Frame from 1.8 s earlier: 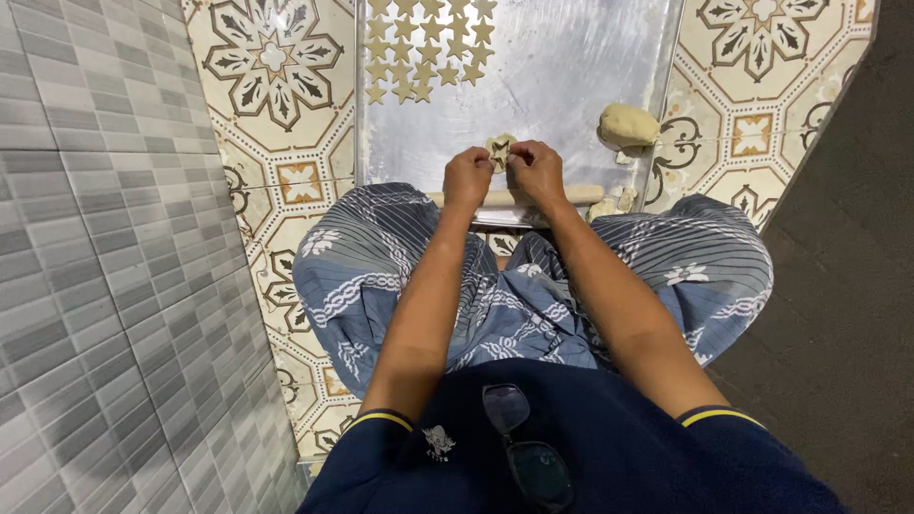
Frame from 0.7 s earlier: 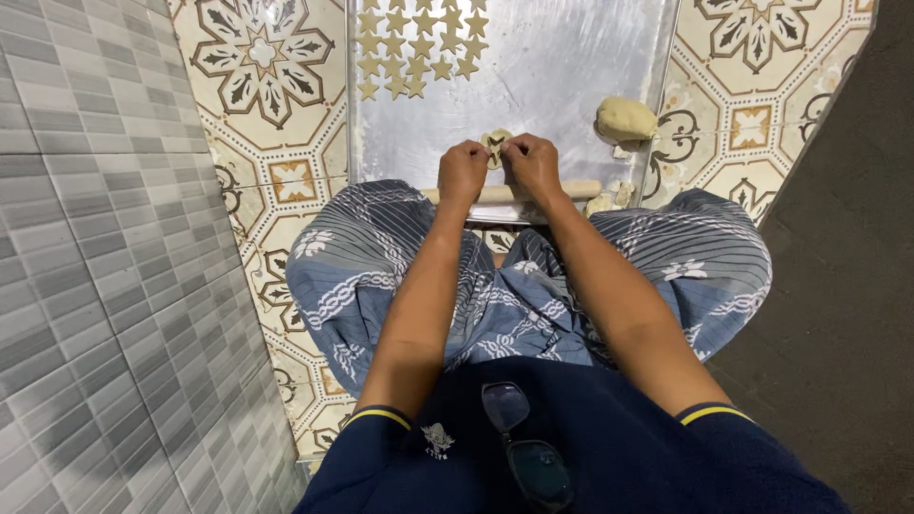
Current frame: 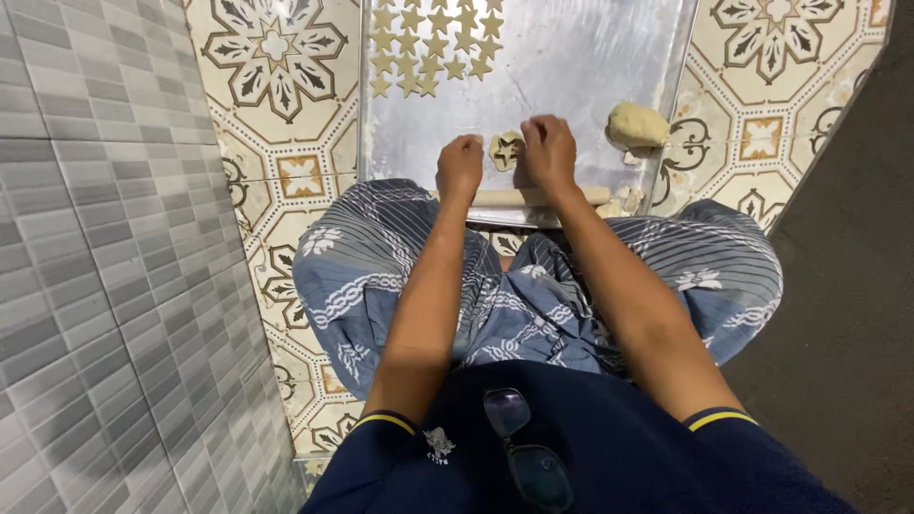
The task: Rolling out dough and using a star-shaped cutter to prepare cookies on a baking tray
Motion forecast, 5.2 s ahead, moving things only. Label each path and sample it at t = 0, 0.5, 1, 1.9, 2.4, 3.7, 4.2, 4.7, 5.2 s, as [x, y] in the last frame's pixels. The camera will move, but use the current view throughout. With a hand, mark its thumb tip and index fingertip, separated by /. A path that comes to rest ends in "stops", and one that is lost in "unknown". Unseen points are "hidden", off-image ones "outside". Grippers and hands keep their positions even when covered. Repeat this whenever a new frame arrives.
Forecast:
metal star-shaped cookie cutter: [507, 148] hidden hidden [516, 154] [512, 151] [509, 148] [517, 146] [528, 156] [526, 188]
small piece of dough: [506, 150] hidden hidden [516, 151] [512, 148] [505, 148] [514, 146] [523, 154] [524, 185]
left hand: [477, 143]/[481, 144] [433, 126]/[436, 122] [423, 125]/[421, 121] [512, 160]/[501, 157] [507, 158]/[503, 157] [470, 134]/[469, 131] [468, 136]/[467, 135] [526, 152]/[521, 144] [519, 183]/[516, 168]
right hand: [524, 124]/[529, 125] [468, 115]/[485, 90] [462, 110]/[476, 89] [531, 155]/[531, 147] [528, 147]/[521, 143] [506, 161]/[513, 144] [514, 159]/[519, 144] [524, 174]/[535, 145] [523, 202]/[529, 186]

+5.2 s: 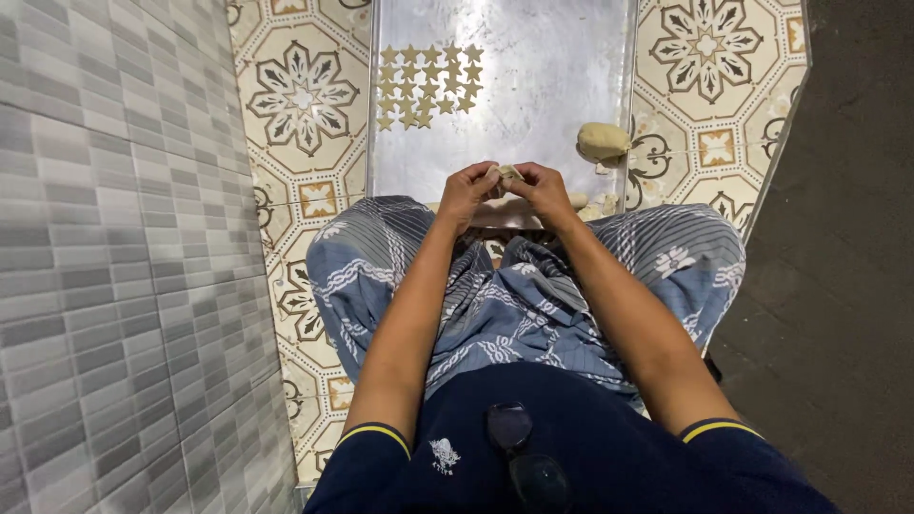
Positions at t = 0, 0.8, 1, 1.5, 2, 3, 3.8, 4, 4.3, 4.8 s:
metal star-shaped cookie cutter: [503, 176] [499, 161] [498, 153] [493, 146] [492, 147] [488, 148] stops
small piece of dough: [501, 174] [499, 159] [496, 151] [492, 146] stops
left hand: [497, 173]/[495, 165] [485, 152]/[477, 137] [487, 150]/[483, 137] [495, 152]/[490, 141] [489, 150]/[480, 147] [487, 147]/[484, 140] [483, 143]/[478, 142] [483, 142]/[477, 145] [485, 145]/[482, 143] [487, 152]/[485, 144]
right hand: [499, 184]/[504, 172] [508, 168]/[512, 151] [503, 155]/[505, 145] [502, 151]/[507, 140] [498, 159]/[504, 148] [496, 160]/[503, 146] [491, 159]/[499, 142] [492, 161]/[501, 145] [496, 160]/[502, 152] [495, 161]/[501, 153]

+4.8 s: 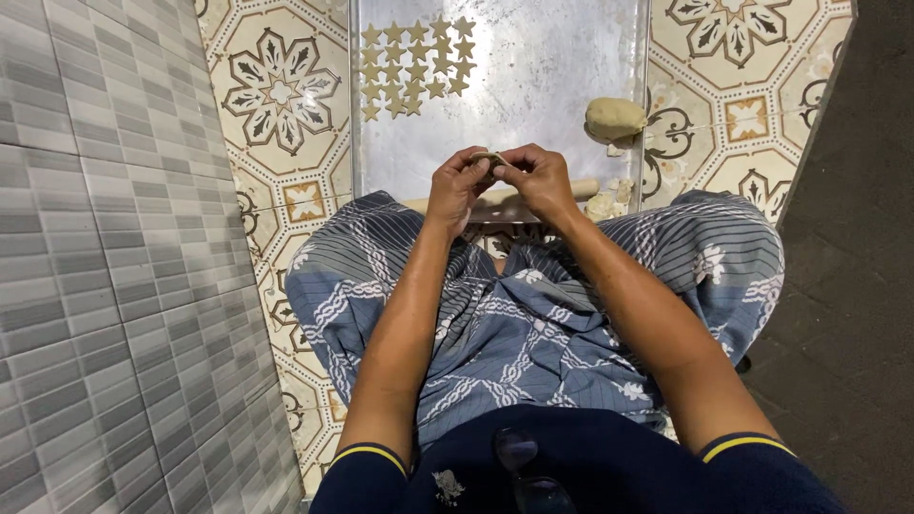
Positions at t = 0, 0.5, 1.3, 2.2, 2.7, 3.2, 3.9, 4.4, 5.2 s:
metal star-shaped cookie cutter: [488, 163] [486, 158] [490, 157] [494, 155] [506, 151] [488, 160] [495, 150] [506, 152] hidden
left hand: [486, 160]/[483, 151] [483, 159]/[479, 151] [481, 154]/[473, 150] [488, 159]/[489, 152] [470, 172]/[458, 148] [474, 158]/[484, 148] [478, 152]/[484, 142] [476, 154]/[473, 146] [478, 159]/[468, 150]
right hand: [496, 171]/[501, 161] [497, 164]/[508, 158] [492, 167]/[508, 146] [498, 162]/[507, 142] [517, 146]/[521, 139] [493, 167]/[505, 148] [484, 177]/[489, 167] [496, 164]/[498, 161] [516, 151]/[523, 148]

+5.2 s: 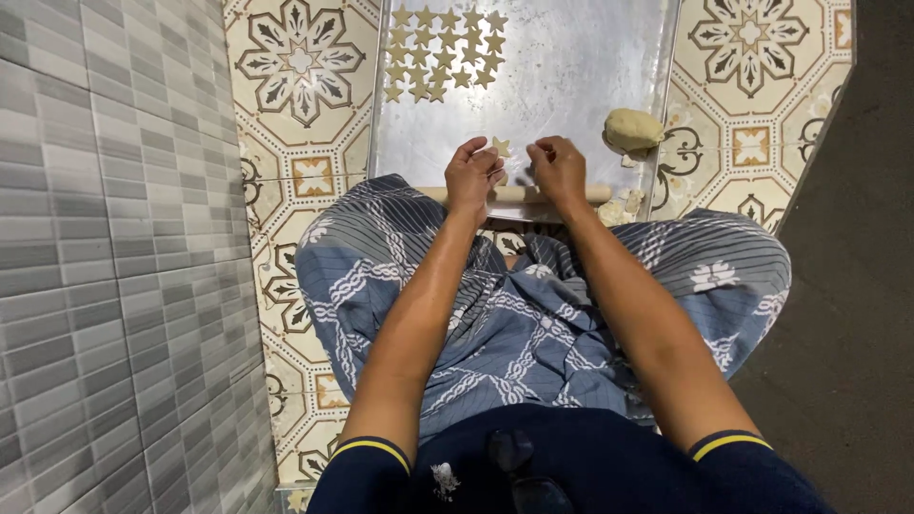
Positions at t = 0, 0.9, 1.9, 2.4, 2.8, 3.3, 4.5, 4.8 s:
metal star-shaped cookie cutter: hidden hidden hidden [528, 150] [528, 150] [528, 150] [541, 159] [542, 162]
star-shaped dough cookie: [500, 147] [450, 104] [450, 102] [452, 100] [451, 97] [449, 101] [460, 83] [460, 83]
left hand: [493, 151]/[483, 141] [454, 131]/[437, 125] [454, 135]/[443, 124] [456, 133]/[436, 125] [457, 133]/[438, 125] [460, 134]/[442, 125] outside outside
right hand: [530, 148]/[536, 146] [466, 101]/[469, 90] [462, 86]/[463, 80] [456, 113]/[462, 105] [453, 112]/[460, 103] [445, 115]/[456, 103] [543, 160]/[544, 152] [546, 163]/[544, 155]

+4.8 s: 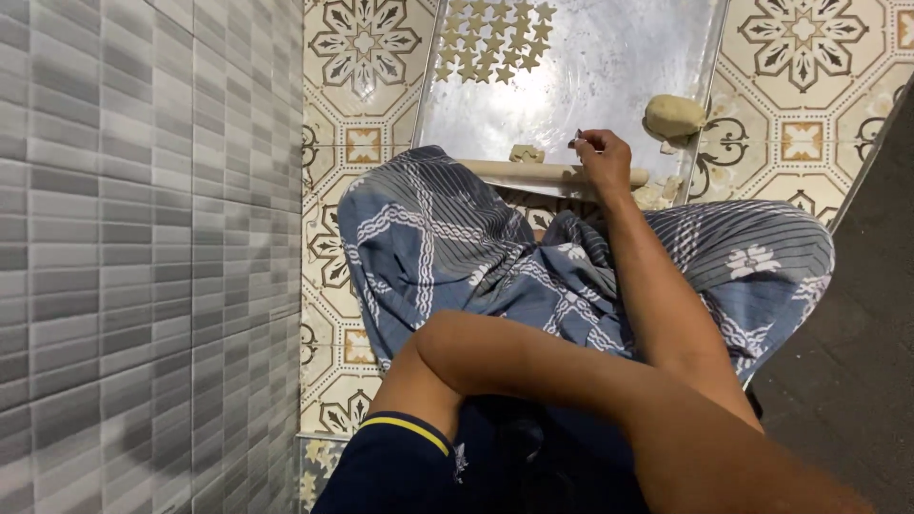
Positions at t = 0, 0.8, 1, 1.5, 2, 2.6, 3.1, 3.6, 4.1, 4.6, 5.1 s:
small piece of dough: [527, 154] [527, 154] [532, 152] [541, 148] [547, 141] [541, 126] hidden hidden hidden hidden [614, 125]
large lump of dough: [674, 116] [674, 116] [664, 114] [688, 99] [673, 105] [647, 110] [644, 104] [669, 79] [676, 90] [656, 102] [686, 87]
left hand: outside [567, 379]/[582, 349] [600, 164]/[575, 136] [534, 147]/[526, 140] [551, 144]/[535, 137] [544, 130]/[543, 120] [640, 142]/[651, 96] [656, 107]/[672, 69] [669, 65]/[673, 83] [642, 120]/[632, 99] [617, 117]/[608, 103]
right hand: [581, 143]/[580, 137] [680, 98]/[691, 90] [682, 129]/[693, 122] [633, 113]/[645, 106] [694, 129]/[708, 111] [664, 112]/[675, 110] [649, 117]/[654, 117] [677, 90]/[677, 94] [681, 102]/[680, 99] [692, 108]/[699, 104] [687, 84]/[675, 89]

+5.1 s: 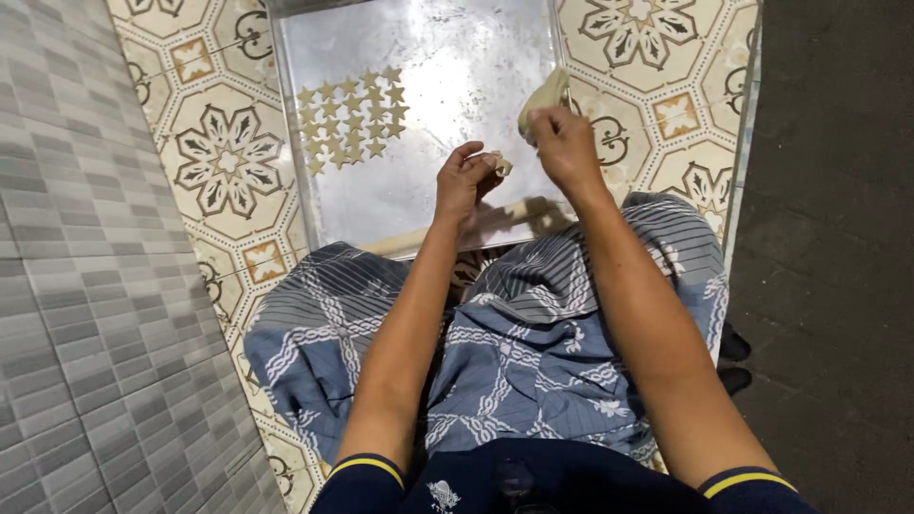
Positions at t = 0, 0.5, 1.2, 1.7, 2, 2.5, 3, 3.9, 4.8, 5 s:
metal star-shaped cookie cutter: [465, 179] [465, 179] [465, 179] [456, 190] [465, 185] [475, 223] hidden hidden hidden hidden
small piece of dough: [494, 164] [456, 201] [427, 243] [417, 228] [440, 226] [422, 193] [446, 209] [445, 221] stops
large lump of dough: [544, 106] [522, 114] stops
left hand: [492, 158]/[480, 145] [456, 197]/[450, 191] [419, 227]/[427, 223] [407, 224]/[408, 220] [433, 218]/[427, 217] [413, 188]/[408, 186] [445, 200]/[446, 191] [435, 217]/[441, 208] [437, 222]/[440, 207] [429, 224]/[434, 210]
right hand: [536, 116]/[528, 122] [459, 211]/[459, 198] [429, 256]/[419, 239] [451, 203]/[456, 191] [464, 194]/[466, 174] [477, 231]/[477, 217] [441, 219]/[437, 203] [439, 221]/[432, 214] [432, 235]/[434, 222] [421, 234]/[432, 221]

